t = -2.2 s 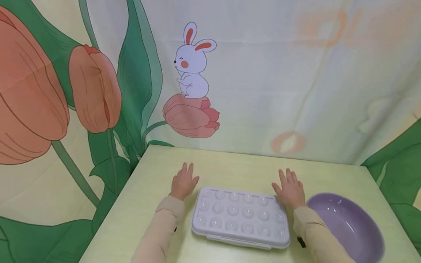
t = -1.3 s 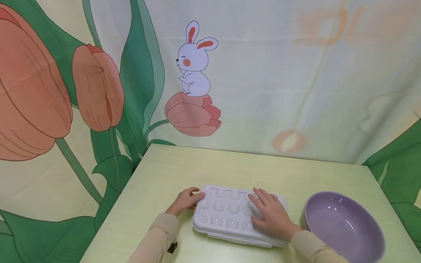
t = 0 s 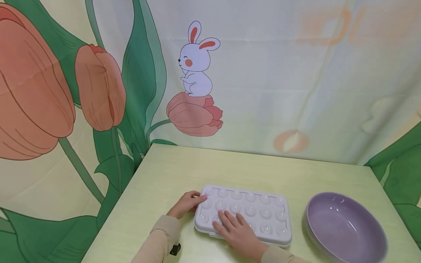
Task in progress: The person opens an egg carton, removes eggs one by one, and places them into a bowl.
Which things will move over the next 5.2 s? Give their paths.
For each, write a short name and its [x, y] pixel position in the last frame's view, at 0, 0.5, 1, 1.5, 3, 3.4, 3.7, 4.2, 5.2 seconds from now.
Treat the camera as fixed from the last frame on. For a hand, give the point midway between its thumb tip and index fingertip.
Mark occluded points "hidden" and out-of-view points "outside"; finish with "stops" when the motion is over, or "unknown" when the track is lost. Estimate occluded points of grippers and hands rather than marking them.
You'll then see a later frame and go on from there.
right hand: [215, 220] [212, 217] [211, 215] [210, 214] [203, 215] [204, 216] [205, 217] [206, 218] [212, 233]

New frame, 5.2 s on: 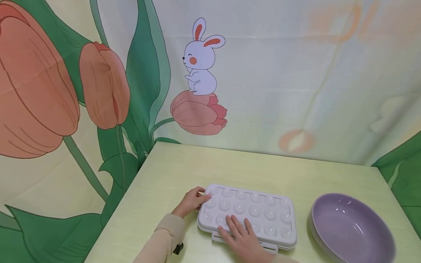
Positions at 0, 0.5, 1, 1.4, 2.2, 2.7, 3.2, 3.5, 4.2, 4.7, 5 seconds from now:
left hand: [205, 187] [204, 187] [199, 188] [198, 194] [197, 197] [198, 197] [197, 196] [197, 195] [197, 191] [198, 183] [197, 180]
right hand: [216, 232] [234, 229] [252, 217] [263, 212] [270, 212] [270, 214] [267, 214] [264, 217] [267, 221] [271, 210] [275, 197]

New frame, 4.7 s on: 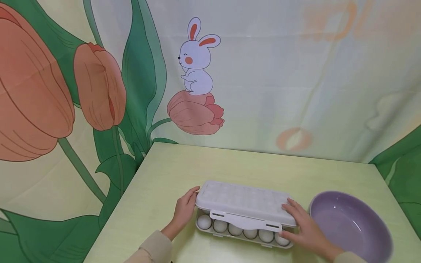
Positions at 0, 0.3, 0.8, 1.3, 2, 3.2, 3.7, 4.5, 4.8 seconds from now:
white plastic egg carton with hinged lid: [245, 210] [245, 209] [246, 206] [247, 201] stops
left hand: [195, 183] [194, 180] [195, 173] [198, 167] [201, 169] [204, 172] [204, 173] [204, 175] [200, 179]
right hand: [269, 209] [272, 196] [278, 177] [283, 165] [282, 165] [276, 170] [275, 172] [276, 171] [278, 168]

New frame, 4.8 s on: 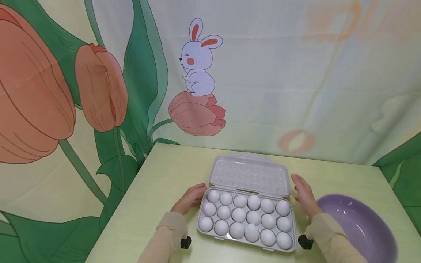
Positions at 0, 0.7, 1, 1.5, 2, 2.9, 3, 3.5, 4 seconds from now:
white egg: [283, 208] [283, 208] [281, 207] [280, 207] [279, 207] [278, 207] [278, 207] [288, 193] [315, 194]
left hand: [202, 180] [201, 191] stops
right hand: [280, 170] [267, 193] [267, 197] [267, 198] [266, 199] [265, 200] [265, 199] [274, 187] [294, 185]

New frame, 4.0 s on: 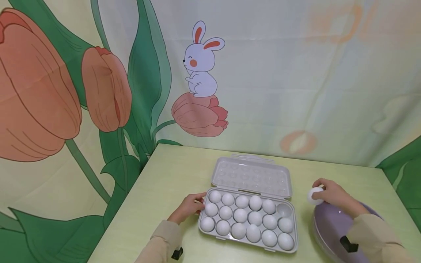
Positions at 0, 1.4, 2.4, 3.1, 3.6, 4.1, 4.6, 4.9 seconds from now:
white egg: [316, 195] [327, 219] [330, 221] [334, 222] stops
right hand: [296, 186] [308, 207] [310, 203] [317, 203] [306, 189] [275, 195] [268, 206] [268, 211]

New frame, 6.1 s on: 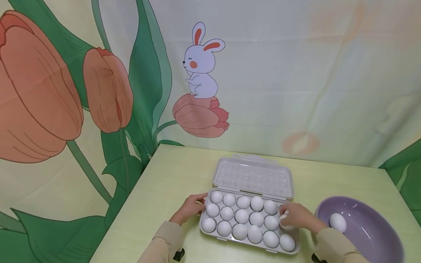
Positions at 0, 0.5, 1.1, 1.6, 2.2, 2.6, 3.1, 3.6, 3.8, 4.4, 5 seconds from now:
white egg: [286, 221] [295, 208] [329, 200] [344, 206] [350, 215] [350, 218] [351, 221] [349, 221] stops
right hand: [270, 210] [277, 196] [306, 187] [322, 193] [328, 201] [328, 204] [328, 206] unknown

